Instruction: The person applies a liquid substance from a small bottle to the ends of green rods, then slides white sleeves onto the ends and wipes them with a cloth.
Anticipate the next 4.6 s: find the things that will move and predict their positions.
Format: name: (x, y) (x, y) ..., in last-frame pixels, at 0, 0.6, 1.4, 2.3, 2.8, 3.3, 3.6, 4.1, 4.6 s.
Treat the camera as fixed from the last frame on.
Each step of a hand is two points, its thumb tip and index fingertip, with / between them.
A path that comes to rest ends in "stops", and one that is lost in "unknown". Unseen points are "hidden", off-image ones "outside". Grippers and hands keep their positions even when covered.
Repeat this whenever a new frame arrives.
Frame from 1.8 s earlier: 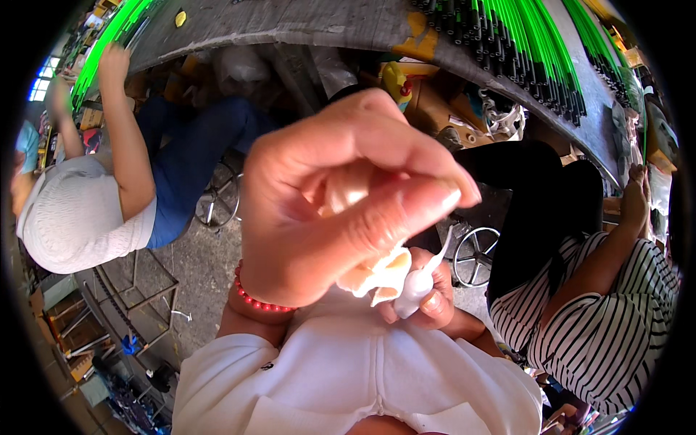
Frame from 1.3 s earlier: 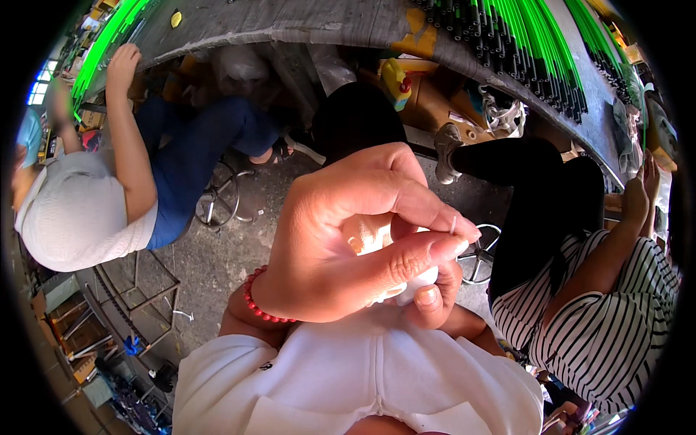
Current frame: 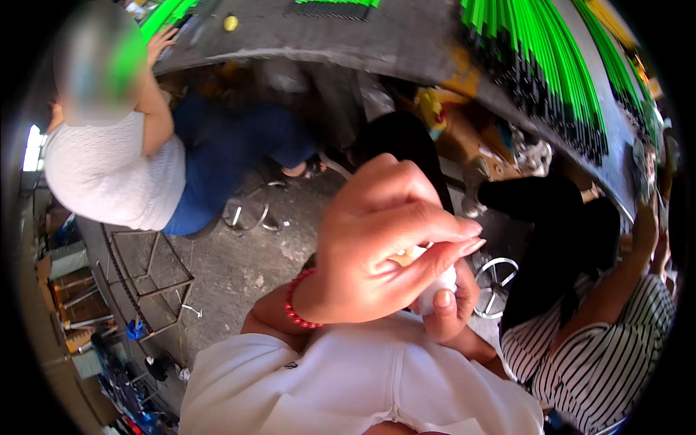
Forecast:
small white glue bottle with long nozzle: (438, 287) (441, 277) (432, 259) (426, 257) (429, 259) (429, 257) (427, 254) stops
crumpled off-white cloth: (405, 259) (403, 225) (400, 227) (398, 213) (404, 210) (409, 208) (407, 208) (392, 206) (395, 208)
left hand: (458, 241)/(472, 224) (458, 222)/(464, 194) (438, 211)/(442, 209) (404, 173)/(405, 175) (412, 192)/(406, 177) (443, 214)/(453, 194) (435, 204)/(439, 199) (418, 189)/(409, 197) (422, 197)/(420, 190)
right hand: (439, 290)/(423, 277) (456, 283)/(430, 272) (443, 267)/(419, 248) (437, 258)/(419, 255) (439, 260)/(421, 257) (443, 258)/(418, 248) (438, 258)/(418, 251) (427, 254)/(416, 252) (431, 254)/(418, 252)

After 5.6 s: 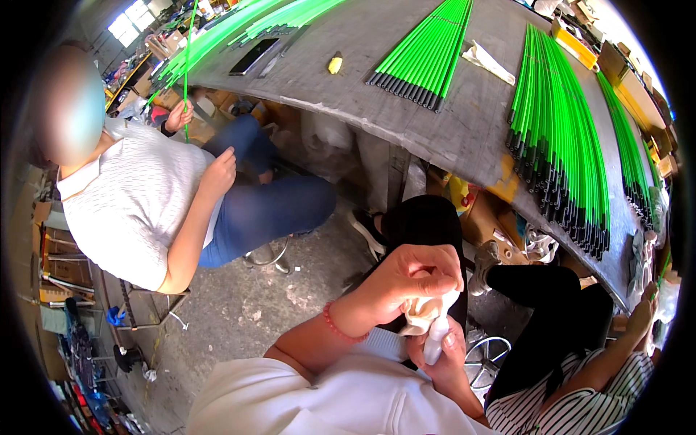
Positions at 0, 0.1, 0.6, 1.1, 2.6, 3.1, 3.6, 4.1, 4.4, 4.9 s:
crumpled off-white cloth: (423, 308) (421, 304) (430, 316) (433, 325) (432, 312) (430, 313) (420, 297) (422, 298) (419, 296) (412, 281)
left hand: (450, 290)/(449, 292) (444, 281)/(445, 285) (459, 308)/(462, 306) (441, 315)/(445, 316) (451, 296)/(450, 292) (460, 310)/(458, 298) (446, 278)/(438, 280) (450, 284)/(448, 280) (452, 282)/(445, 276) (434, 257)/(427, 253)
right hand: (452, 337)/(416, 334) (446, 337)/(416, 340) (470, 337)/(430, 357) (454, 344)/(413, 352) (463, 335)/(419, 342) (468, 329)/(429, 319) (453, 328)/(431, 325) (457, 330)/(440, 322) (452, 326)/(436, 321) (447, 327)/(431, 322)

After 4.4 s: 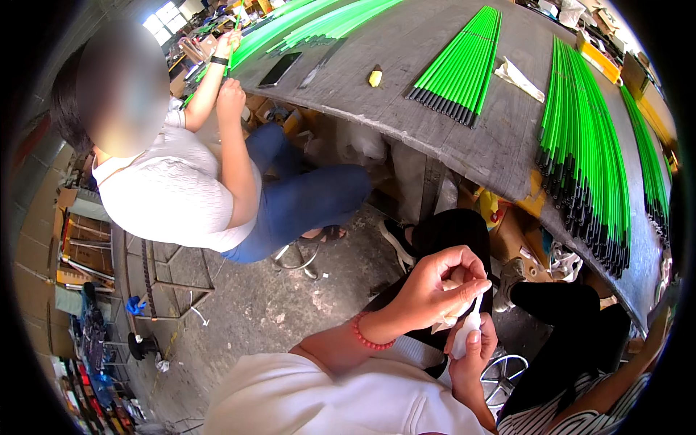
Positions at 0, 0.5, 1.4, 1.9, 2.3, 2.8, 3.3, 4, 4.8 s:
crumpled off-white cloth: (450, 302) (446, 287) (447, 296) stops
left hand: (482, 290)/(475, 285) (467, 266)/(461, 261) (474, 281)/(469, 284) stops

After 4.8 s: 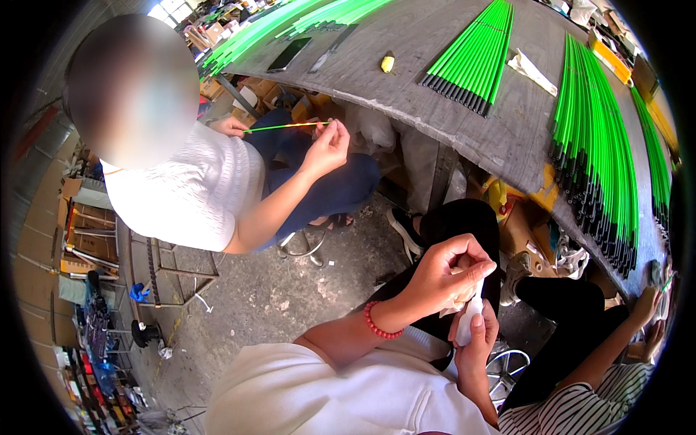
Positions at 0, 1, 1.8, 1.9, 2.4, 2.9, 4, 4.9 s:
left hand: (488, 269)/(481, 272) (481, 257)/(479, 258) (489, 263)/(486, 260) (490, 266)/(485, 267) (489, 266)/(482, 269) (488, 266)/(481, 269) (486, 271)/(482, 270) (487, 274)/(481, 275)

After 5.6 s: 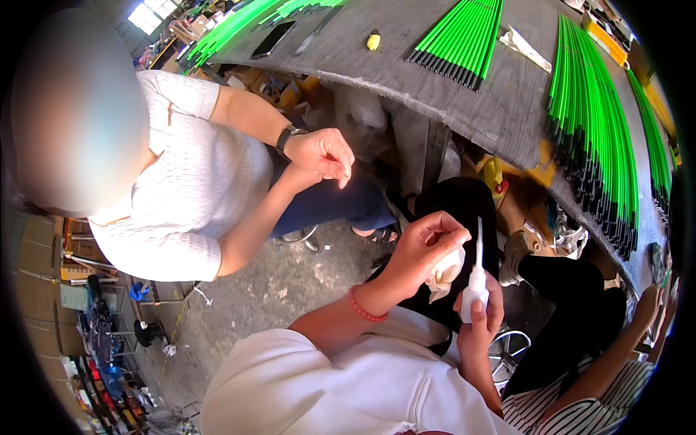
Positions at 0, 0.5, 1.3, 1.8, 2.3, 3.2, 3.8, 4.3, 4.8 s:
small white glue bottle with long nozzle: (475, 293) (483, 263) (465, 229) (461, 226) (459, 226) (454, 222) (463, 226) (460, 222) (504, 207)
crumpled off-white cloth: (445, 270) (440, 275) (419, 243) (415, 235) (413, 236) (410, 234) (410, 234) (415, 236) (435, 242)
left hand: (463, 237)/(461, 239) (449, 242)/(464, 234) (427, 222)/(456, 211) (419, 212)/(448, 206) (411, 210)/(445, 211) (409, 205)/(444, 210) (409, 204)/(445, 207) (421, 211)/(449, 205) (453, 224)/(458, 188)
right hand: (481, 303)/(479, 281) (471, 270)/(502, 246) (444, 236)/(476, 237) (453, 240)/(471, 235) (444, 238)/(459, 240) (434, 232)/(451, 236) (441, 240)/(455, 245) (451, 231)/(460, 223) (524, 208)/(497, 195)

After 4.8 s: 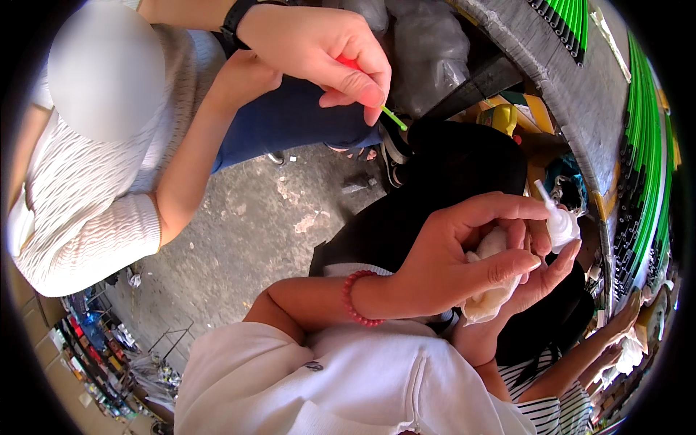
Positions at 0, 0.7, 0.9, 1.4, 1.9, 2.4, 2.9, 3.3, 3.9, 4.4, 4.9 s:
small white glue bottle with long nozzle: (559, 224) (543, 223) (538, 219) (537, 249) (550, 279) (546, 288) (541, 282) (539, 274) (534, 266) (540, 278) (551, 304)
crumpled off-white cloth: (489, 278) (513, 301) (532, 315) (544, 401) (562, 424) (446, 161) (326, 93) (336, 87) (300, 77) hidden hidden
left hand: (523, 267)/(542, 208) (521, 255)/(531, 206) (519, 248)/(527, 207) (530, 272)/(543, 242) (531, 283)/(541, 234) (388, 107)/(385, 103) (295, 81)/(296, 71) (299, 78)/(308, 68) (263, 102)/(274, 94) (540, 135)/(534, 132) (620, 103)/(606, 87)
right hand: (582, 245)/(553, 201) (559, 244)/(535, 214) (552, 245)/(529, 208) (531, 270)/(523, 228) (555, 294)/(552, 258) (551, 302)/(548, 265) (546, 295)/(543, 262) (545, 287)/(539, 254) (538, 282)/(529, 252) (541, 291)/(538, 262) (551, 315)/(550, 289)

